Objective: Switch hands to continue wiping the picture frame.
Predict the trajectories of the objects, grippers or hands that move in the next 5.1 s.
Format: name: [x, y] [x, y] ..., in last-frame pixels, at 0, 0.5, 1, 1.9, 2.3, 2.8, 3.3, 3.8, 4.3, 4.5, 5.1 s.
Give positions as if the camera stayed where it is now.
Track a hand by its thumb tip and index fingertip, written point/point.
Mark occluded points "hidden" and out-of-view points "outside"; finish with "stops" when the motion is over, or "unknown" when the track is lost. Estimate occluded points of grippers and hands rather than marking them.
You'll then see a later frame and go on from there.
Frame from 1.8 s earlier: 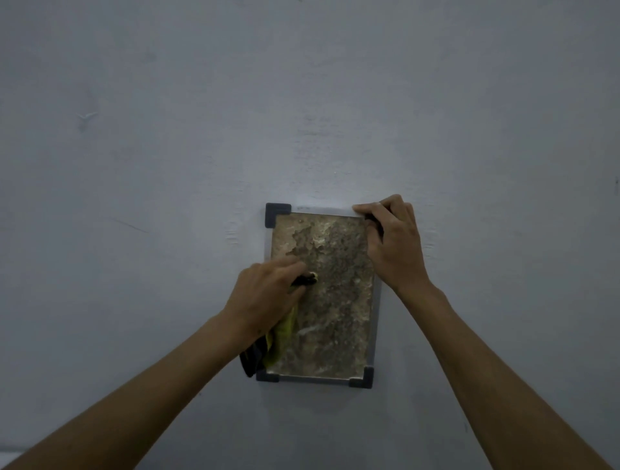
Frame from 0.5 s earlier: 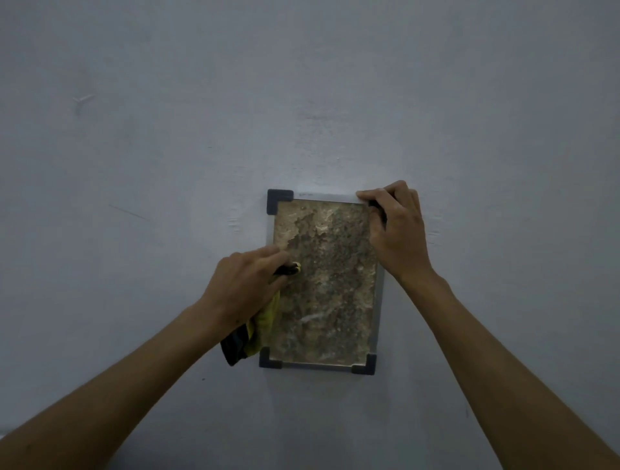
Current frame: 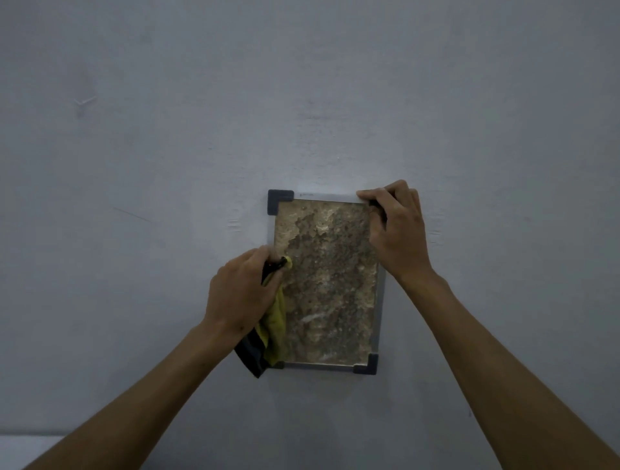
yellow and black cloth: [268, 322] [274, 313] [272, 338] [265, 342] [264, 348] [268, 337] [271, 313] [277, 303] [278, 307] [294, 301] [309, 293]
left hand: [285, 266]/[276, 266] [281, 257]/[268, 262] [281, 281]/[269, 288] [286, 290]/[282, 284] [293, 296]/[286, 295] [292, 283]/[286, 282] [297, 263]/[288, 261] [303, 251]/[293, 251] [310, 256]/[302, 252] [310, 245]/[298, 249] [314, 235]/[305, 236]

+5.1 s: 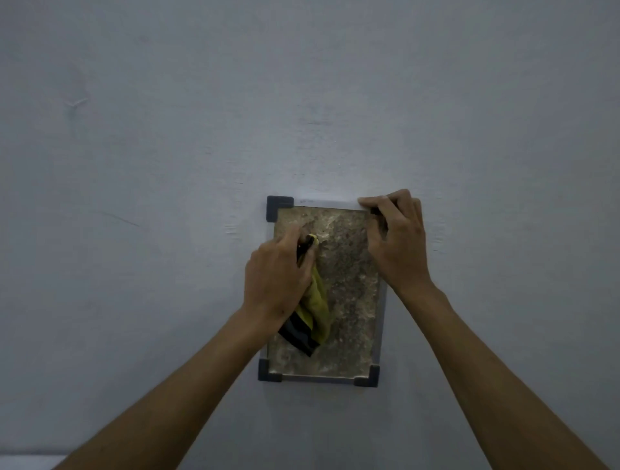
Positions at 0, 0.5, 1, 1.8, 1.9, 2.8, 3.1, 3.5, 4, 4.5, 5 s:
yellow and black cloth: [309, 302] [307, 333] [304, 322] [300, 329] [303, 303] [307, 321] [305, 264] [289, 326] [309, 282] [308, 277] [299, 337]
left hand: [314, 243]/[305, 244] [321, 271]/[309, 273] [319, 263]/[308, 264] [325, 268]/[315, 267] [323, 246]/[313, 245] [332, 269]/[324, 269] [319, 205]/[308, 206] [328, 280]/[330, 275] [335, 237]/[332, 231] [331, 226]/[324, 221] [328, 286]/[316, 284]
right hand: [374, 214]/[366, 202] [373, 215]/[364, 202] [374, 217]/[364, 204] [373, 217]/[363, 202] [374, 216]/[364, 202] [375, 218]/[362, 202] [377, 221]/[365, 202] [376, 220]/[366, 201] [378, 221]/[364, 202] [378, 219]/[365, 202] [376, 231]/[365, 200]

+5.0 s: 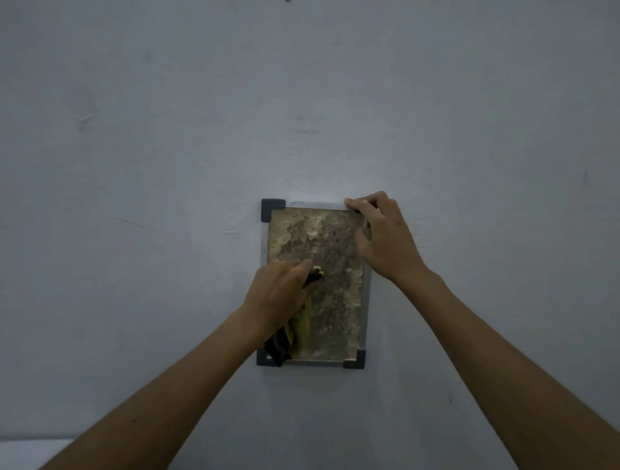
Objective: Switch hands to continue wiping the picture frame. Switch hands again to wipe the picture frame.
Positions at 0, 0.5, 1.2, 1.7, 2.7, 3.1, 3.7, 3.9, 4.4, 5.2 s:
yellow and black cloth: [294, 324] [331, 309] [348, 315] [323, 315] [316, 320] [298, 318] [292, 299] [297, 334] [293, 312] [294, 327]
left hand: [319, 278]/[307, 277] [323, 245]/[320, 257] [287, 227]/[285, 187] [284, 250]/[282, 189] [276, 258]/[282, 189] [274, 261]/[283, 188] [265, 259]/[282, 187] [263, 259]/[282, 188] [263, 258]/[282, 188] [272, 260]/[282, 187]
right hand: [361, 228]/[351, 201] [312, 266]/[315, 263] [317, 270]/[326, 265] [301, 294]/[304, 285] [288, 293]/[291, 282] [280, 286]/[287, 276] [272, 263]/[279, 259] [266, 305]/[272, 300] [268, 278]/[273, 271] [279, 294]/[285, 290]

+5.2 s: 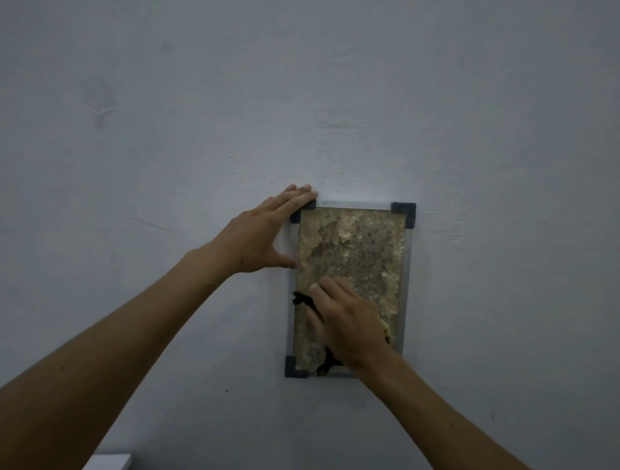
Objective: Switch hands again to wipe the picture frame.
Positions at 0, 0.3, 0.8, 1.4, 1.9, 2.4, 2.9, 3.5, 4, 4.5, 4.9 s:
yellow and black cloth: [326, 337] [312, 325] [323, 324] [312, 336] [348, 342] [365, 334] [348, 339] [352, 339] [356, 330] [365, 331] [384, 326]
left hand: [302, 265]/[313, 186] [304, 265]/[311, 188] [311, 267]/[312, 190] [312, 268]/[311, 191] [312, 268]/[311, 191] [310, 267]/[311, 189] [309, 268]/[311, 191] [317, 271]/[309, 190] stops
right hand: [309, 301]/[315, 297] [303, 295]/[314, 294] [320, 294]/[330, 299] [306, 303]/[317, 307] [337, 304]/[346, 309] [341, 301]/[348, 297] [322, 302]/[328, 301] [327, 301]/[331, 298] [336, 291]/[341, 287] [344, 293]/[353, 293] [373, 291]/[386, 293]

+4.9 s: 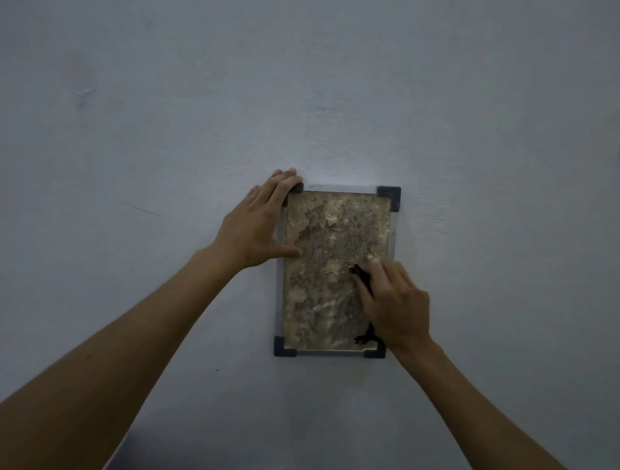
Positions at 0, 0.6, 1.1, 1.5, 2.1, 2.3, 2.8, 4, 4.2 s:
yellow and black cloth: [369, 306] [364, 319] [375, 327] [352, 329] [376, 299] [376, 326] [376, 310] [399, 324] [394, 271]
right hand: [359, 273]/[371, 275] [363, 278]/[374, 280] [370, 287]/[381, 288] [344, 293]/[356, 292] [364, 265]/[374, 264] [355, 292]/[366, 291] [350, 277]/[357, 271] [364, 296]/[373, 289] [368, 238]/[372, 229]

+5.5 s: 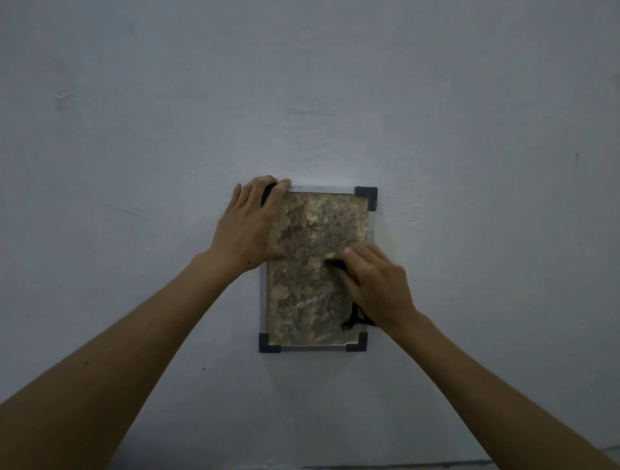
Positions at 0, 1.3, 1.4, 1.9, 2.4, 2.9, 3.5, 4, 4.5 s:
yellow and black cloth: [356, 296] [346, 298] [346, 272] [356, 307] [350, 325] [348, 333] [324, 334] [318, 339] [317, 342]
right hand: [336, 266]/[340, 260] [326, 267]/[327, 258] [332, 237]/[335, 229] [345, 275]/[352, 269] [356, 286]/[364, 287] [356, 292]/[364, 296] [333, 291]/[340, 298] [327, 294]/[334, 302] [325, 297]/[331, 303]

